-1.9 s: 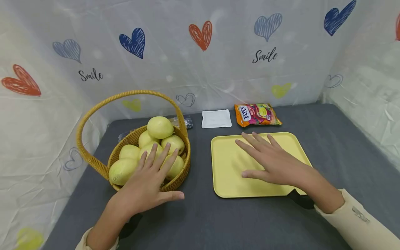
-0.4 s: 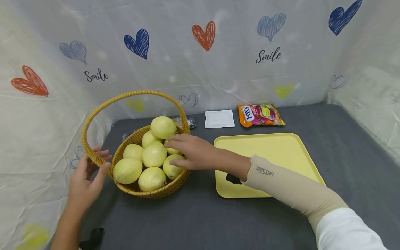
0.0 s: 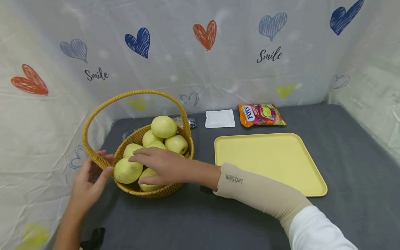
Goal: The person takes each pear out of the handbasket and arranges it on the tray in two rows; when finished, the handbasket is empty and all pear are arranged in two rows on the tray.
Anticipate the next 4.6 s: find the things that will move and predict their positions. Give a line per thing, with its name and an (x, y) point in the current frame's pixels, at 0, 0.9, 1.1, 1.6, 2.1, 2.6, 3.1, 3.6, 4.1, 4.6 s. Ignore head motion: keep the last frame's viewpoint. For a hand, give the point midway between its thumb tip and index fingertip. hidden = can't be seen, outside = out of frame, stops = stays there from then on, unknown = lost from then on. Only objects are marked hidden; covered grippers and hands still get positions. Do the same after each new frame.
yellow-green pear: (127, 171) (127, 171) (126, 171) (127, 171) (131, 167) (153, 164) (182, 151) (206, 140) (219, 139) (224, 139)
right hand: (133, 172) (123, 173) (122, 172) (123, 173) (129, 169) (151, 167) (180, 152) (205, 139) (217, 137) (223, 137)

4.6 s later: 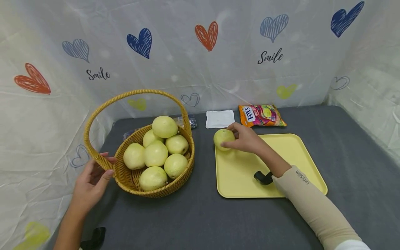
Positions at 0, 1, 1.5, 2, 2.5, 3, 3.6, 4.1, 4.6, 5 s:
yellow-green pear: (165, 127) (165, 127) (165, 127) (165, 127) (163, 126) (162, 127) (161, 131) (164, 136) (170, 138) (181, 136)
right hand: (223, 137) (206, 131) (181, 134) (164, 134) (157, 127) (157, 127) (159, 130) (163, 135) (163, 137) (178, 133)

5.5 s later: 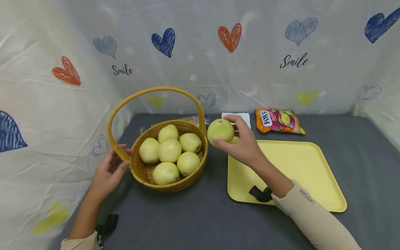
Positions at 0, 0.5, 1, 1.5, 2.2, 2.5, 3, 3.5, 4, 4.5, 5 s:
yellow-green pear: (221, 132) (242, 129) (257, 128) (261, 135) (261, 142) stops
right hand: (218, 129) (240, 125) (254, 121) (257, 130) (258, 136) (258, 137) (258, 139) (234, 136) (189, 159) (181, 167) (180, 168)

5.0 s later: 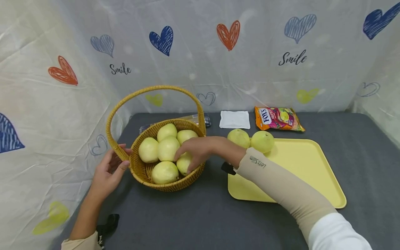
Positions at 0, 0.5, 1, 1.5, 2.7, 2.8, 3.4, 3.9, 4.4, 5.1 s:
yellow-green pear: (187, 163) (186, 162) (186, 153) (191, 144) (226, 141) (230, 140) (250, 141) (276, 139) (288, 135) (286, 142)
right hand: (180, 167) (179, 165) (179, 149) (190, 135) (226, 131) (230, 131) (253, 132) (277, 129) (290, 125) (287, 132)

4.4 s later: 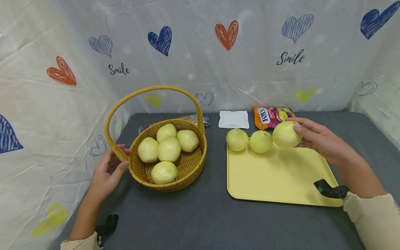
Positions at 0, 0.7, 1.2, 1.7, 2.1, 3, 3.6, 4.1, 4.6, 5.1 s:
yellow-green pear: (287, 134) (284, 142) stops
right hand: (289, 125) (285, 132) (287, 133) (288, 131) (278, 125) (191, 143) (165, 143) (164, 142) (164, 142) (167, 144)

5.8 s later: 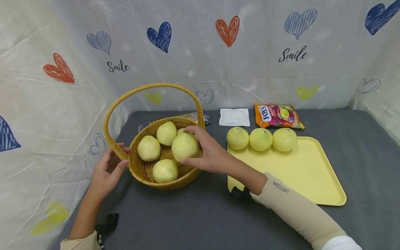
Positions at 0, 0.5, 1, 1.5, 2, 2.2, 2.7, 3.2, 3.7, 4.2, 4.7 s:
yellow-green pear: (185, 148) (201, 147) (217, 154) (246, 157) (279, 156) (291, 156) (307, 151) (310, 142) (310, 139) stops
right hand: (181, 146) (197, 146) (216, 153) (242, 157) (275, 157) (287, 155) (304, 151) (310, 140) (310, 136) (266, 124) (179, 143)

